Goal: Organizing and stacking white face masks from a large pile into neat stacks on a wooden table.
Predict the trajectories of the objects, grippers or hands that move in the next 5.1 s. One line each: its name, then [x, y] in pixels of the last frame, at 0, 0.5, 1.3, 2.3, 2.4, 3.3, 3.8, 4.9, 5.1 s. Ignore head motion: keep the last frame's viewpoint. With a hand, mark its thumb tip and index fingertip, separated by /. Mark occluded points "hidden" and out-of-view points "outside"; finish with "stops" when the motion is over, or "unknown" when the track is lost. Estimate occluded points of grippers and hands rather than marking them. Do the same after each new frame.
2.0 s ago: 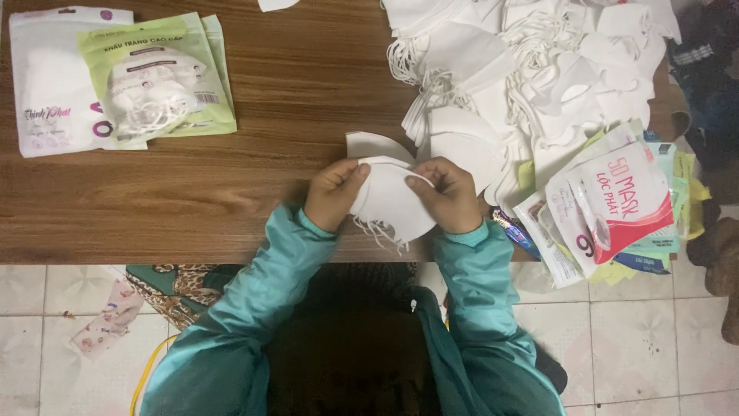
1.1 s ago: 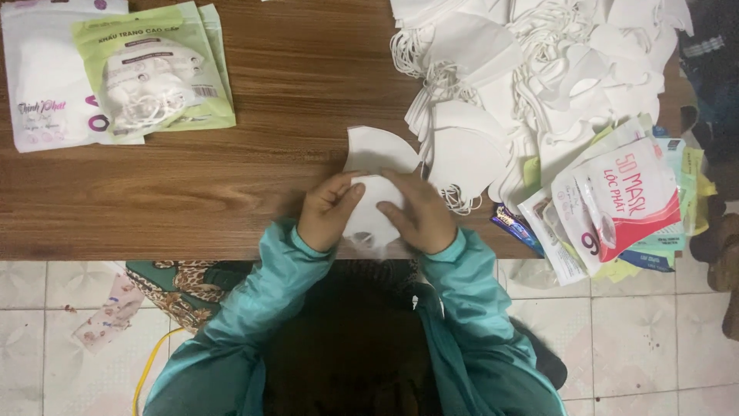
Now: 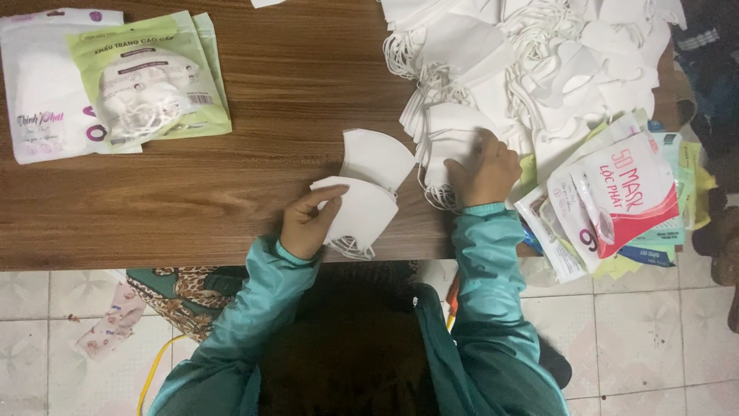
stack of white masks: [358, 214] [353, 208] [338, 213] [333, 205] [343, 205] [354, 200] [365, 211] [365, 205] [353, 205]
white folded mask: [455, 158] [444, 177] hidden hidden hidden hidden hidden hidden hidden
white folded mask: hidden hidden hidden [452, 141] [457, 143] [435, 178] [368, 209] hidden hidden
white folded mask: hidden hidden hidden hidden hidden hidden [455, 152] [452, 151] [409, 191]
left hand: [339, 202]/[344, 192] [337, 198]/[341, 186] [315, 196]/[318, 192] [309, 187]/[285, 154] [319, 188]/[314, 164] [337, 187]/[341, 176] [347, 189]/[354, 186] [340, 187]/[346, 187] [336, 185]/[343, 185]
right hand: [446, 164]/[479, 132] [452, 180]/[457, 169] [382, 173]/[390, 158] [452, 168]/[477, 135] [460, 161]/[493, 123] [458, 171]/[461, 166] [383, 194]/[387, 193] [458, 166]/[477, 158] [422, 203]/[434, 171]

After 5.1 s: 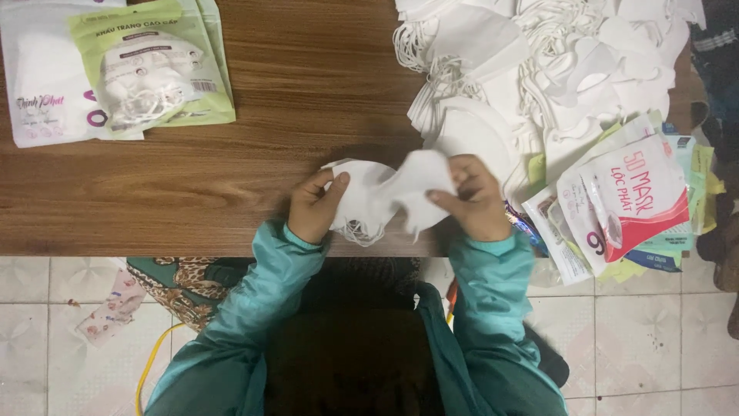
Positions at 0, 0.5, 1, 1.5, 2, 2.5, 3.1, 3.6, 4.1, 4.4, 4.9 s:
white folded mask: [418, 187] [380, 197] [375, 205] hidden hidden hidden hidden hidden hidden hidden hidden
white folded mask: hidden hidden [469, 145] [469, 145] [469, 145] [467, 144] [478, 148] [387, 201] [378, 201] hidden hidden
right hand: [430, 199]/[444, 167] [386, 203]/[397, 177] [383, 202]/[388, 194] [442, 170]/[449, 157] [471, 166]/[501, 142] [467, 165]/[503, 146] [487, 161]/[511, 155] [401, 203]/[409, 193] [385, 199]/[394, 191] [461, 159]/[488, 142] [469, 161]/[497, 141]

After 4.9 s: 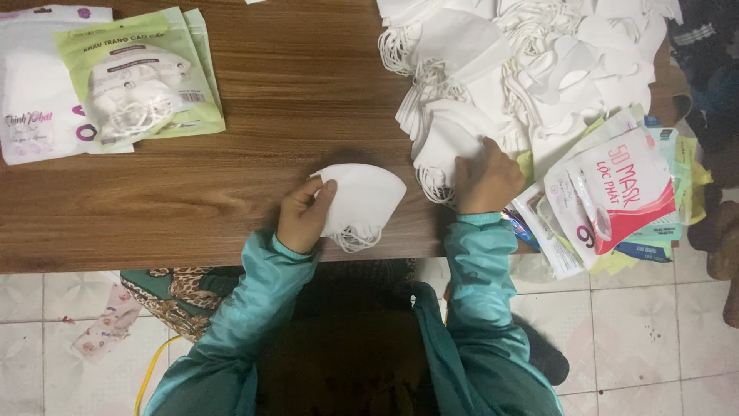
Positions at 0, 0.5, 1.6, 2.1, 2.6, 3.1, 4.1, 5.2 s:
white folded mask: [450, 142] [424, 174] hidden hidden hidden hidden hidden hidden
white folded mask: hidden hidden [449, 144] [461, 152] [388, 198] [370, 206] hidden hidden
white folded mask: hidden hidden hidden hidden hidden [458, 137] [414, 182] [375, 207]
left hand: [329, 188]/[337, 185] [328, 187]/[337, 184] [339, 191]/[344, 193] [341, 192]/[327, 160] [339, 188]/[346, 182] [341, 189]/[345, 191] [339, 182]/[343, 181] [347, 181]/[359, 186]
right hand: [459, 162]/[485, 140] [457, 169]/[459, 161] [458, 159]/[487, 132] [482, 156]/[490, 150] [412, 189]/[415, 180] [439, 168]/[444, 157] [432, 181]/[440, 170] [389, 193]/[391, 186]

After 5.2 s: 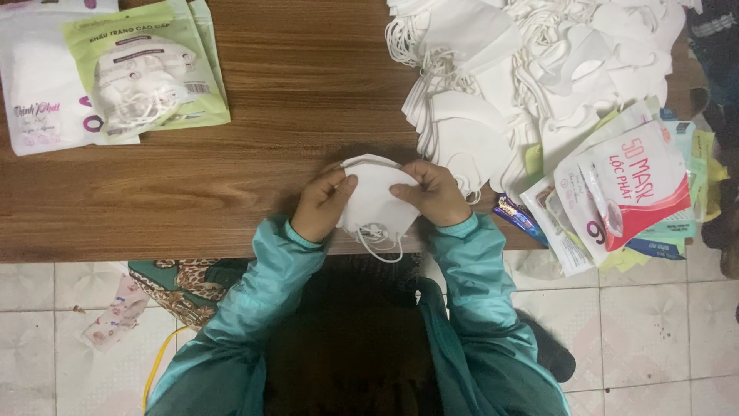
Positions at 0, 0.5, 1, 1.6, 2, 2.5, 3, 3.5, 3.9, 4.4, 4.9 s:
stack of white masks: [375, 199] [381, 198] [383, 178] [379, 139] [360, 158] stops
white folded mask: [380, 201] [385, 199] [388, 180] hidden hidden hidden hidden hidden hidden hidden hidden
white folded mask: [464, 148] [464, 148] [464, 152] [416, 180] [371, 208] hidden hidden hidden hidden hidden hidden
thin stack of white masks: hidden hidden hidden hidden [365, 202] [353, 232] [328, 217] [325, 211] [326, 212] [326, 210] [332, 206]
white folded mask: hidden hidden hidden hidden hidden hidden [361, 150] [355, 141] [351, 155] [400, 163] [418, 202]
left hand: [352, 174]/[365, 180] [352, 173]/[362, 174] [356, 155]/[365, 153] [360, 135]/[371, 130] [334, 182]/[351, 180] [331, 221]/[338, 211] [295, 206]/[304, 203] [290, 201]/[299, 198] [290, 202]/[297, 195] [291, 197]/[298, 193] [317, 167]/[328, 157]
right hand: [394, 187]/[397, 180] [466, 153]/[489, 123] [485, 148]/[492, 141] [435, 165]/[443, 157] [390, 185]/[394, 179] [363, 209]/[367, 202] [389, 193]/[390, 188] [356, 163]/[377, 115] [348, 177]/[366, 140] [417, 176]/[424, 169] [438, 216]/[443, 209]

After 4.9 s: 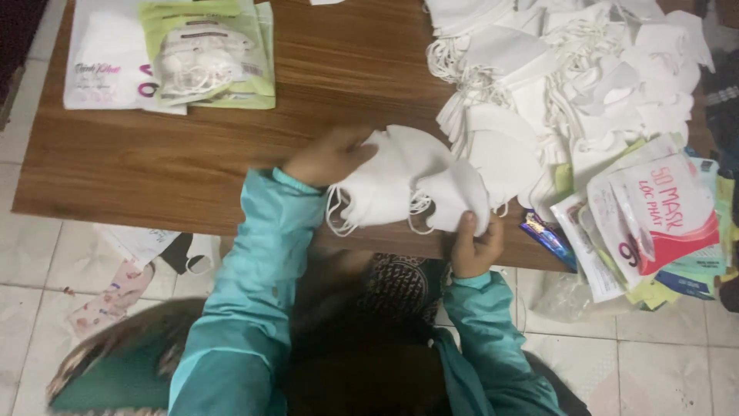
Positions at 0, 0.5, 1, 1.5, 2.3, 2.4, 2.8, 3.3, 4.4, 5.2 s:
thin stack of white masks: [375, 187] [435, 131] [439, 103] [352, 130] [384, 118] [375, 107] [353, 86] [361, 98] [359, 98] [354, 92]
white folded mask: [455, 196] [477, 207] [475, 189] [438, 116] [388, 112] hidden hidden hidden hidden hidden
white folded mask: hidden hidden hidden hidden hidden hidden [396, 129] [402, 98] [363, 94] hidden
white folded mask: hidden hidden hidden hidden hidden hidden hidden hidden [410, 138] [415, 99]
left hand: [371, 144]/[377, 142] [431, 92]/[435, 94] [420, 65]/[434, 43] [328, 106]/[340, 94] [371, 94]/[373, 89] [356, 85]/[344, 60] [324, 71]/[327, 59] [349, 79]/[352, 74] [340, 83]/[335, 90] [324, 82]/[330, 69]
right hand: [471, 214]/[474, 209] [490, 230]/[495, 231] [487, 208]/[497, 197] [467, 122]/[468, 116] [406, 115]/[406, 124] [422, 96]/[419, 104] [393, 117]/[404, 115] [431, 89]/[430, 90] [409, 133]/[416, 117] [438, 78]/[434, 73]

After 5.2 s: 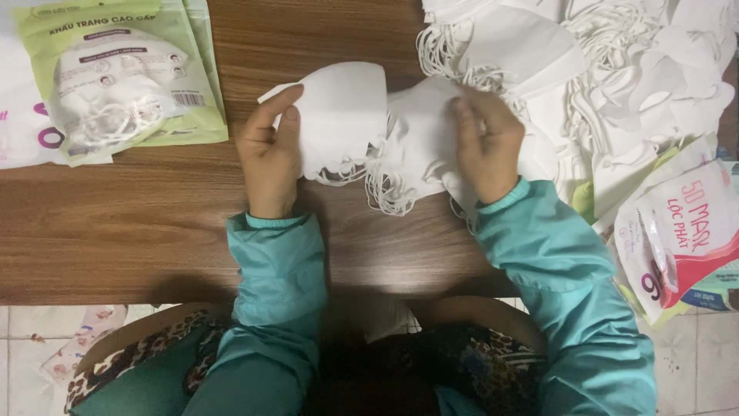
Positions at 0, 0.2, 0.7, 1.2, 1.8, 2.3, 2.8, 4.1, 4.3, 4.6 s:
stack of white masks: [402, 173] [402, 173] [402, 173] [402, 173] [402, 173] [401, 167] [400, 160] [501, 141] [506, 137] [501, 163]
thin stack of white masks: [336, 120] [348, 120] [369, 160] [403, 176] [407, 182] [370, 138] [295, 105] [373, 140] [376, 142] [384, 146]
white folded mask: [424, 129] [450, 127] [420, 198] [418, 176] hidden hidden hidden hidden hidden hidden
left hand: [290, 109]/[297, 90] [305, 111]/[308, 91] [369, 151]/[381, 141] [396, 168]/[393, 118] [409, 167]/[405, 115] [337, 127]/[331, 95] [257, 114]/[253, 81] [347, 129]/[351, 109] [357, 133]/[360, 113] [364, 137]/[369, 119]
right hand: [459, 102]/[452, 90] [489, 97]/[477, 84] [425, 169]/[430, 161] [433, 146]/[445, 147] [409, 159]/[420, 152] [449, 121]/[443, 121] [406, 163]/[418, 92] [544, 109]/[543, 92] [542, 103]/[545, 81] [511, 131]/[513, 108]

